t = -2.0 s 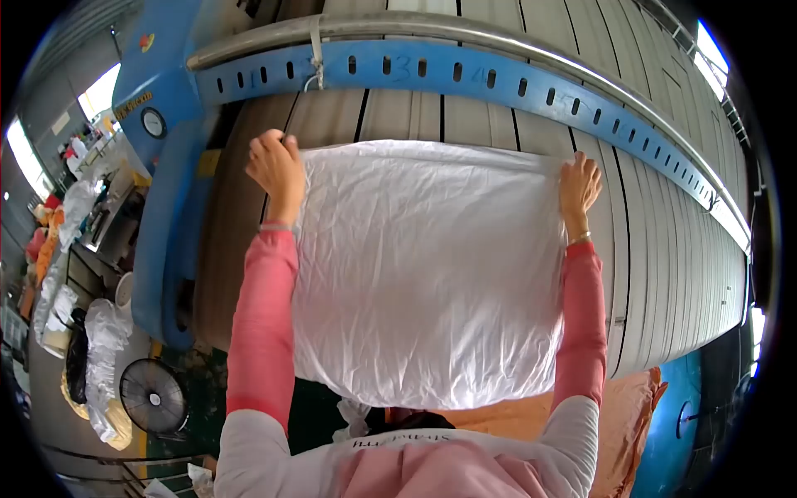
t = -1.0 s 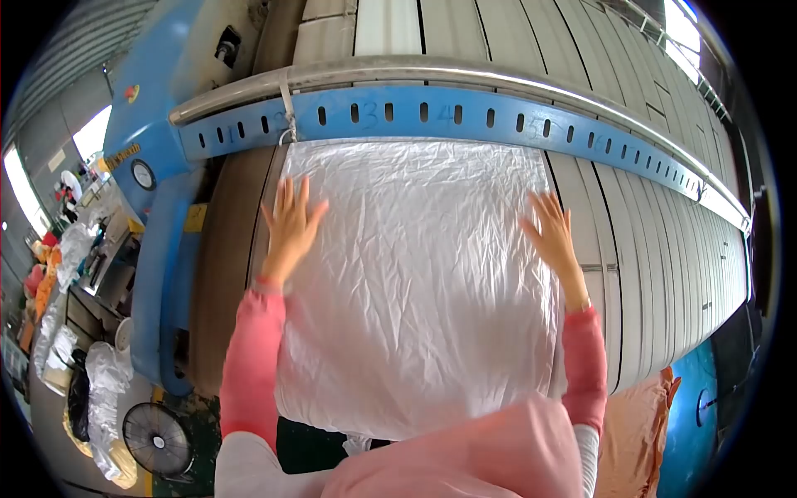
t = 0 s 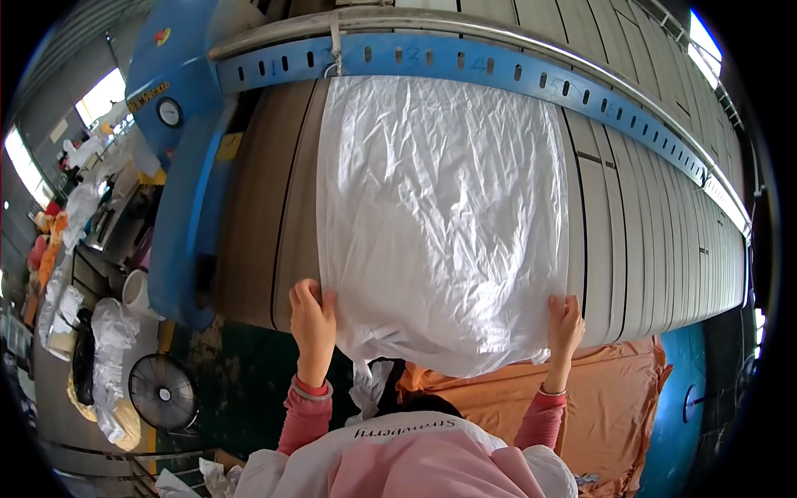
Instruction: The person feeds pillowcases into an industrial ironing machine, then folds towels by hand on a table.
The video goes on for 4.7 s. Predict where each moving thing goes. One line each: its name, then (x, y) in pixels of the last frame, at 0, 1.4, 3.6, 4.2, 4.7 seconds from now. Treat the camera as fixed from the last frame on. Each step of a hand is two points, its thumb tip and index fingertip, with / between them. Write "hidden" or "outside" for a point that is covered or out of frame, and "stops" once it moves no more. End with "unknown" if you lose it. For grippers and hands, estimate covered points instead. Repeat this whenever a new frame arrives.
white pillowcase: (445, 224) (411, 266) (381, 218) stops
white pillowcase: hidden hidden (214, 472) (269, 483) (256, 489)
left hand: (331, 291)/(315, 287) (299, 373)/(295, 354) (166, 482)/(163, 471) outside outside
right hand: (555, 299)/(566, 308) (566, 364)/(578, 364) (247, 386)/(225, 381) (377, 359)/(371, 334) (260, 486)/(253, 474)

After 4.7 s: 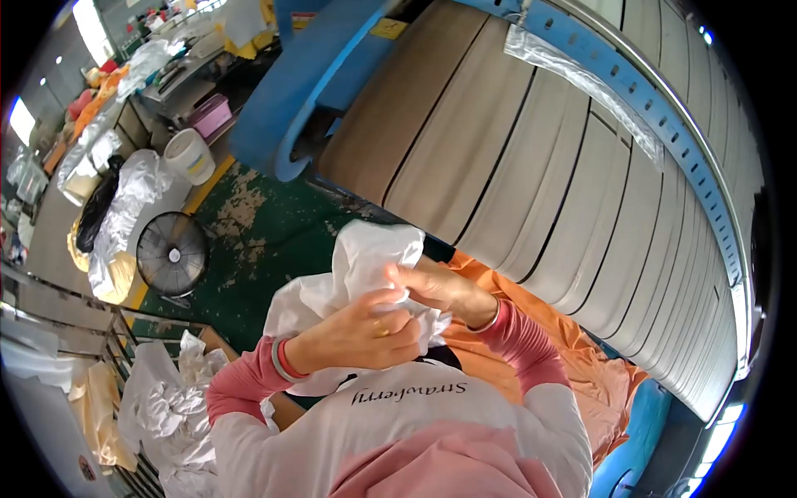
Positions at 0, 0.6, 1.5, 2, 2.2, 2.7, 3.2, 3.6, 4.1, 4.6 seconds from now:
white pillowcase: (355, 286) (462, 300) (553, 203) (566, 185) (566, 179) (590, 163) (580, 191) (569, 214) (558, 210) (538, 205)
left hand: (405, 341)/(404, 342) (302, 262)/(312, 252) (496, 67)/(489, 67) (546, 69)/(533, 54) (544, 66)/(527, 44) (521, 91)/(515, 68) (489, 217)/(474, 201) (472, 247)/(461, 240) (447, 211)/(438, 195) (388, 256)/(382, 261)
right hand: (381, 272)/(357, 263) (566, 312)/(577, 288) (658, 204)/(659, 210) (640, 154)/(649, 147) (641, 146)/(654, 143) (649, 223)/(656, 213) (613, 303)/(616, 312) (605, 320)/(605, 330) (618, 312)/(616, 323) (598, 329)/(593, 344)

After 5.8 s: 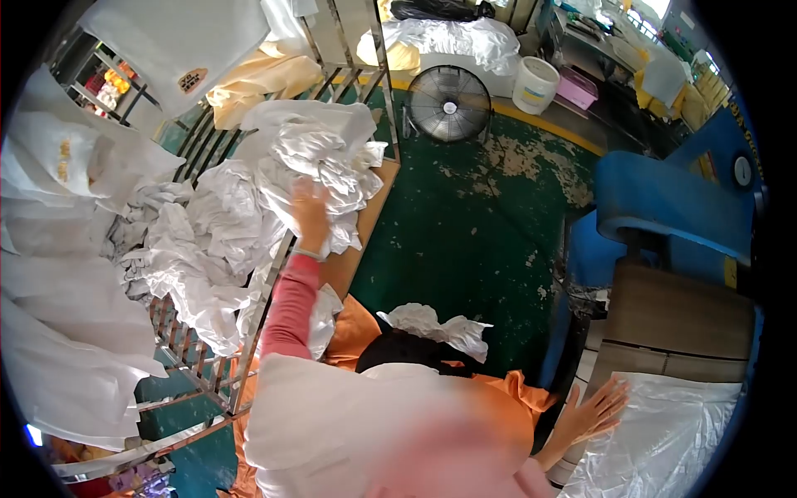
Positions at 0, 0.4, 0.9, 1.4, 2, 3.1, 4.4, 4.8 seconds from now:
white pillowcase: (660, 436) (665, 445) (666, 472) (666, 472) (666, 472) (666, 472) hidden hidden
white pillowcase: (321, 162) (311, 141) (595, 266) (554, 368) (568, 425) (461, 413) (432, 425) (447, 423)
left hand: (320, 203)/(325, 187) (278, 83)/(284, 73) (604, 130)/(611, 128) (533, 242)/(554, 225) (520, 266)/(525, 257) (433, 350)/(449, 351) (431, 353)/(445, 355) (484, 310)/(491, 311)
right hand: (582, 383)/(618, 376) (602, 384)/(638, 378) (558, 362)/(624, 334) (618, 467)/(634, 450) outside (443, 413)/(458, 409) (435, 476)/(438, 477) (430, 478)/(433, 483)

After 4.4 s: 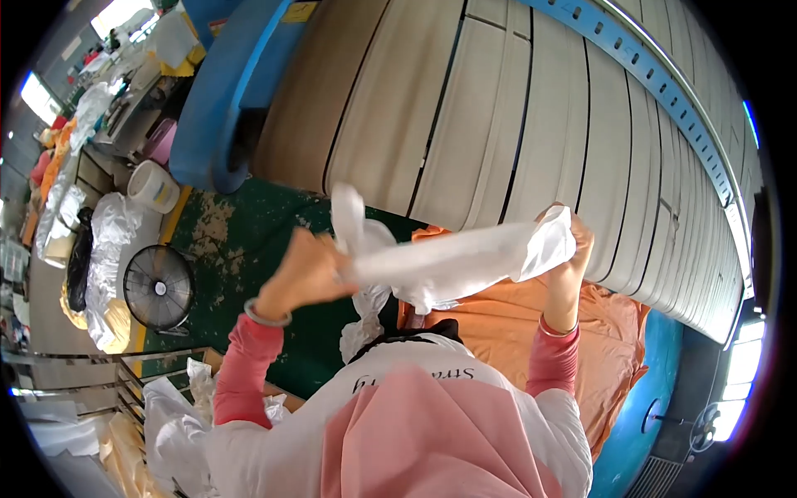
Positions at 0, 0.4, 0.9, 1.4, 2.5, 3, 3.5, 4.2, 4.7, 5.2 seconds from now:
white pillowcase: (442, 261) (436, 228) (436, 248) (526, 111) (563, 53) (603, 11) (572, 58) (577, 65) (532, 118) (517, 157)
left hand: (347, 285)/(348, 265) (288, 219)/(285, 209) (301, 292)/(307, 288) (357, 45)/(354, 58) outside (441, 36)/(420, 5) (403, 147)/(389, 136) (381, 142)/(386, 118) (396, 200)/(379, 191) (361, 208)/(353, 197)
right hand: (535, 235)/(536, 230) (540, 241)/(548, 235) (539, 285)/(543, 274) (648, 221)/(652, 230) (594, 58)/(609, 54) (617, 125)/(624, 110) (600, 227)/(607, 236) (620, 218)/(623, 226) (604, 277)/(595, 293) (595, 299)/(586, 312)

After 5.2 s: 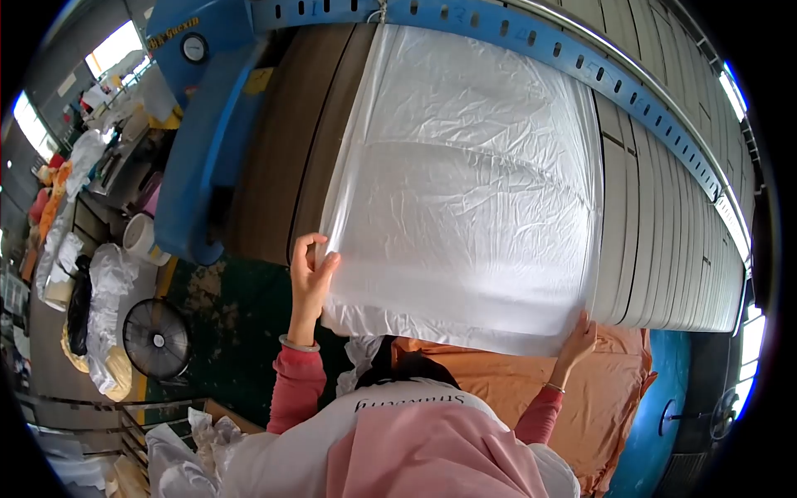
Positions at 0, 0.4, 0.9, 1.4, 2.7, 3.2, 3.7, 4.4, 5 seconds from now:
white pillowcase: (467, 187) (439, 203) (369, 278) (450, 296) (152, 497) (152, 497) (152, 497) (152, 497) hidden
white pillowcase: hidden hidden hidden hidden outside outside (168, 437) (280, 404) (297, 412)
left hand: (333, 254)/(326, 243) (320, 286)/(319, 270) (318, 286)/(321, 272) (323, 275)/(327, 258) outside outside (154, 463)/(121, 437) (241, 435)/(237, 432) (293, 474)/(306, 468)
right hand: (586, 312)/(580, 327) (587, 307)/(597, 306) (530, 293)/(547, 280) (576, 303)/(582, 308) (326, 230)/(322, 200) (221, 463)/(166, 423) (143, 409)/(144, 405) (282, 404)/(276, 392) (289, 389)/(279, 374)

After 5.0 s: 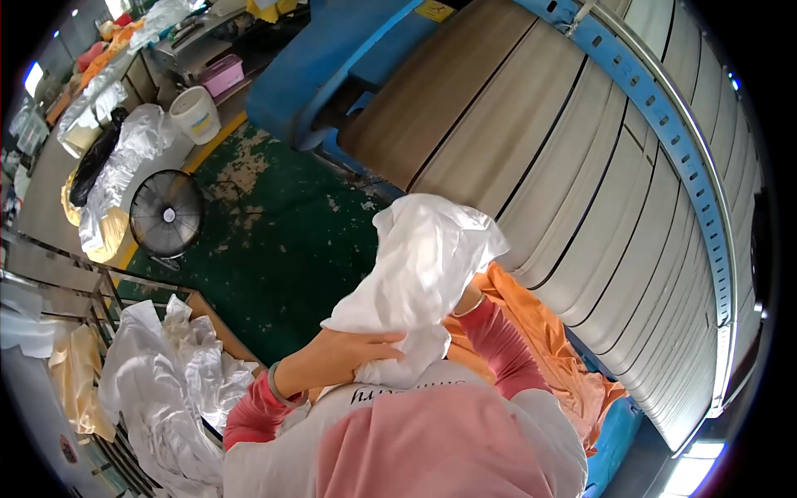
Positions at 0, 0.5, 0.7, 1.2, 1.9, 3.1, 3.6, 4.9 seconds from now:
white pillowcase: (417, 276) (443, 280) (473, 287) (461, 308) (486, 283) (588, 202) (583, 189) (603, 202)
left hand: (365, 365)/(398, 357) (376, 318)/(384, 266) (358, 293)/(357, 261) (370, 307)/(378, 274) (334, 226)/(338, 220) (571, 86)/(564, 62) (580, 70)/(567, 45) (517, 179)/(506, 158)
right hand: (417, 246)/(398, 230) (444, 267)/(444, 229) (516, 288)/(526, 242) (564, 293)/(567, 287) (610, 341)/(599, 349) (654, 190)/(667, 182) (662, 171)/(674, 172) (629, 306)/(633, 311)

